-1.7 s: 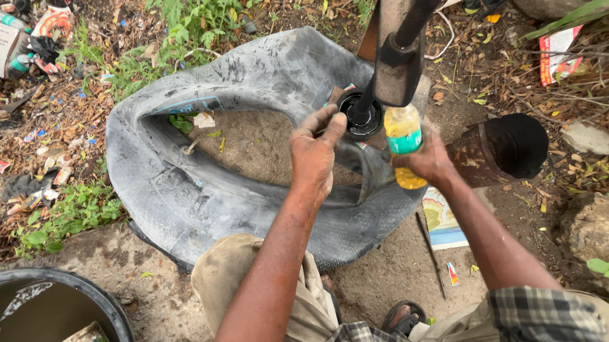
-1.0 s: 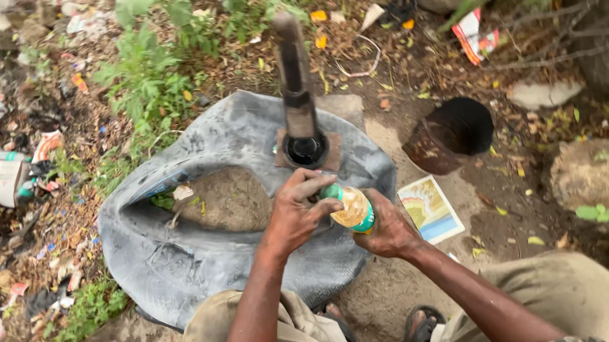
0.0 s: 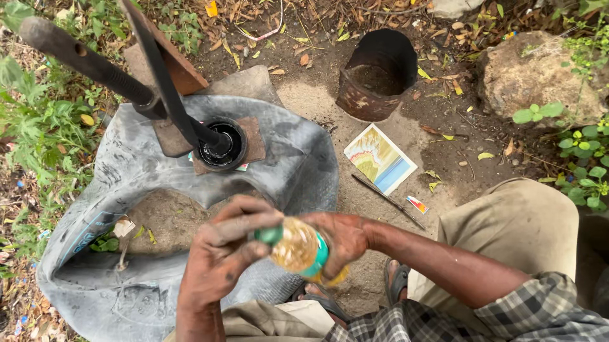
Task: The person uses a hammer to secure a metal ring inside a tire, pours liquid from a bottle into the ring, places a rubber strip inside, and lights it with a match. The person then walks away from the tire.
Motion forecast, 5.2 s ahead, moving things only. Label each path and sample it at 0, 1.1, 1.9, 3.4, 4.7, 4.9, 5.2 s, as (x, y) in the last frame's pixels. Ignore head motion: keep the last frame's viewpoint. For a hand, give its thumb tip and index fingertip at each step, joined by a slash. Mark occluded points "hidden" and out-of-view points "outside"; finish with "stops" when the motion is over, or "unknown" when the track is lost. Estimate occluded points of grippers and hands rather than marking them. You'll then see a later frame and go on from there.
plastic bottle of yellow liquid with green cap: (303, 250) (446, 114) stops
colorful picture card: (380, 160) (380, 160) (381, 164) (332, 221) (356, 290) stops
torn blue card strip: hidden hidden hidden hidden (325, 190) (280, 183) (232, 180)
left hand: (267, 245)/(270, 214) (259, 210)/(251, 190) (259, 190)/(275, 177) (314, 188)/(318, 187) (313, 198)/(312, 188) (260, 178)/(260, 172) (235, 175)/(238, 179)
right hand: (322, 279)/(279, 241) (421, 117)/(459, 93) (403, 174)/(419, 165) (347, 206)/(345, 206) (349, 174)/(335, 165) (312, 169)/(311, 163) (259, 178)/(266, 175)

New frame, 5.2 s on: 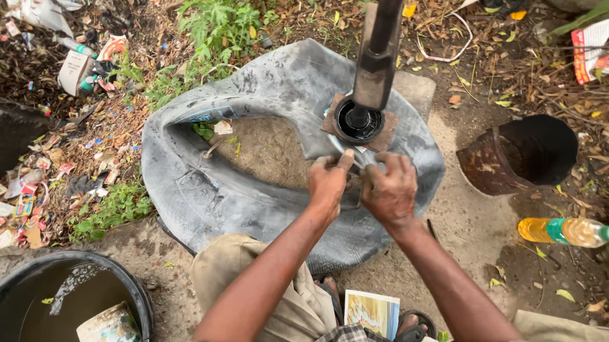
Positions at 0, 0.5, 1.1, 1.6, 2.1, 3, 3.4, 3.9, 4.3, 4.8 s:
colorful picture card: (371, 314) (371, 314) (371, 314) (371, 314) (366, 325) (404, 259) (390, 255) (405, 276) (404, 304) (404, 304)
torn blue card strip: (350, 155) (341, 109) hidden hidden hidden (345, 111) stops
torn blue card strip: hidden hidden hidden hidden hidden hidden (414, 258) (489, 283) (455, 235) (408, 206)
left hand: (347, 153)/(342, 157) (340, 117)/(332, 113) (341, 106)/(340, 115) (323, 107)/(324, 100) (298, 119)/(285, 118) (420, 238)/(422, 236) (412, 220)/(412, 221) (406, 232)/(403, 227) (417, 259)/(424, 218) (393, 202)/(395, 202)
right hand: (366, 169)/(372, 170) (360, 144)/(355, 137) (358, 150)/(349, 139) (402, 178)/(405, 177) (387, 312)/(394, 307) (428, 245)/(427, 234) (423, 238)/(422, 239) (515, 272)/(515, 264) (479, 233)/(479, 224) (411, 217)/(414, 204)

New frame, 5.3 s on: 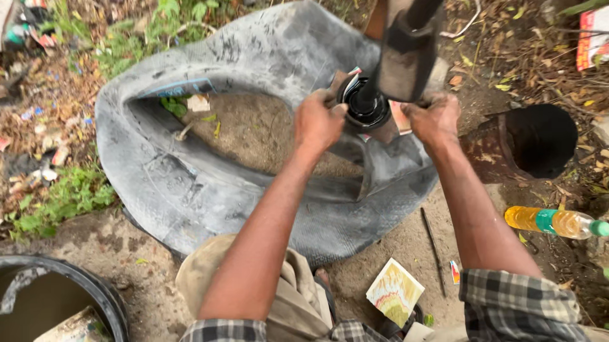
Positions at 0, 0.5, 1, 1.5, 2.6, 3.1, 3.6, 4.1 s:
torn blue card strip: (400, 116) (381, 113) (381, 110) (380, 115) (364, 125) (364, 125) (364, 125) hidden
rusty curved metal sleeve: (519, 143) (519, 143) (519, 143) (519, 143) (549, 192) (320, 216) (225, 57) (285, 55)
left hand: (343, 106)/(335, 98) (357, 109)/(351, 85) (356, 125)/(356, 81) (355, 123)/(354, 80) (344, 94)/(339, 92) (289, 185)/(290, 173) (201, 90)/(202, 100) (248, 73)/(248, 83)
right hand: (402, 104)/(407, 99) (387, 94)/(395, 88) (388, 101)/(395, 100) (391, 98)/(397, 98) (553, 203)/(550, 193) (399, 206)/(384, 197) (440, 209)/(438, 186) (441, 217)/(436, 199)

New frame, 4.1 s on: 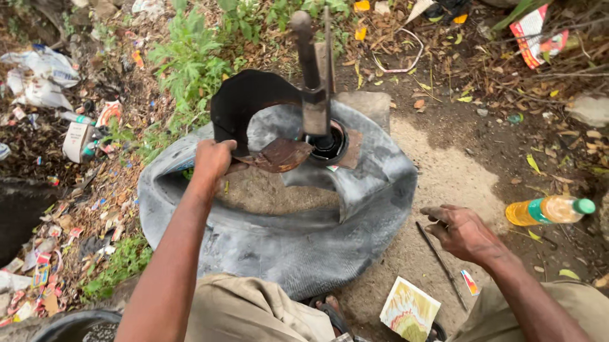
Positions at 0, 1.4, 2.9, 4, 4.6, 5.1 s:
rusty curved metal sleeve: (259, 122) (316, 127) (327, 137) stops
left hand: (235, 141)/(238, 148) (280, 133)/(274, 142) (287, 134)/(280, 146) outside outside outside
right hand: (431, 227)/(423, 210) (424, 236)/(417, 223) (346, 233)/(341, 202) outside outside outside

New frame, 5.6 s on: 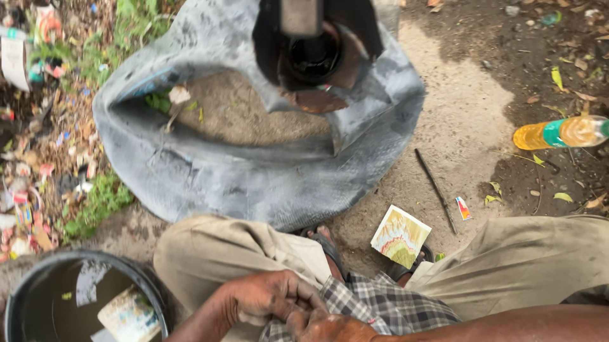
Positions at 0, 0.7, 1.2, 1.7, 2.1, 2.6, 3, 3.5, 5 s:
red and orange matchbox: hidden (379, 148) (372, 154) (367, 166) (367, 180) (364, 177) (362, 179) (379, 162) (345, 163)
matchstick: hidden hidden hidden hidden hidden hidden hidden (389, 153) (368, 96)
left hand: (299, 323)/(324, 317) (364, 145)/(375, 129) (367, 155)/(373, 140) (354, 153)/(377, 144) (366, 161)/(386, 161) (363, 152)/(388, 153) (364, 152)/(388, 160) (364, 161)/(389, 143) (346, 177)/(341, 155)
right hand: (312, 334)/(311, 316) (385, 153)/(388, 142) (384, 160)/(382, 155) (384, 162)/(380, 161) (379, 181)/(373, 176) (376, 174)/(373, 172) (375, 182)/(372, 177) (396, 147)/(394, 148) (379, 100)/(380, 93)

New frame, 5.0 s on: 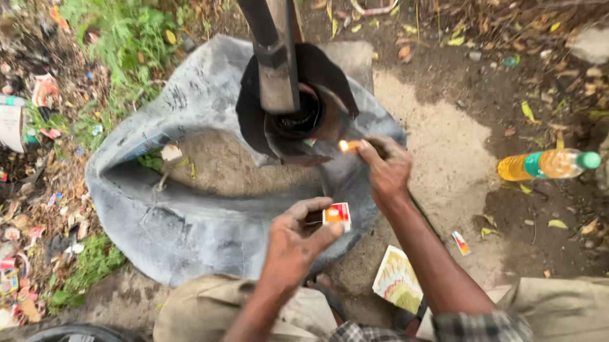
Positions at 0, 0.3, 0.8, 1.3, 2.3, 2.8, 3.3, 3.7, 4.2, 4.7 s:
red and orange matchbox: (336, 217) (334, 226) (344, 233) stops
matchstick: (352, 144) (322, 132) (313, 136) (313, 137) (320, 133) (320, 132) (316, 129) (316, 129) (324, 132) (318, 128)
left hand: (338, 231)/(331, 208) (341, 241)/(331, 212) (351, 247)/(342, 223) stops
right hand: (363, 147)/(364, 141) (330, 135)/(332, 132) (320, 141)/(322, 134) (319, 140)/(321, 133) (328, 137)/(328, 133) (327, 136)/(329, 133) (323, 134)/(324, 128) (321, 133)/(321, 128) (330, 136)/(332, 135) (326, 135)/(328, 132)

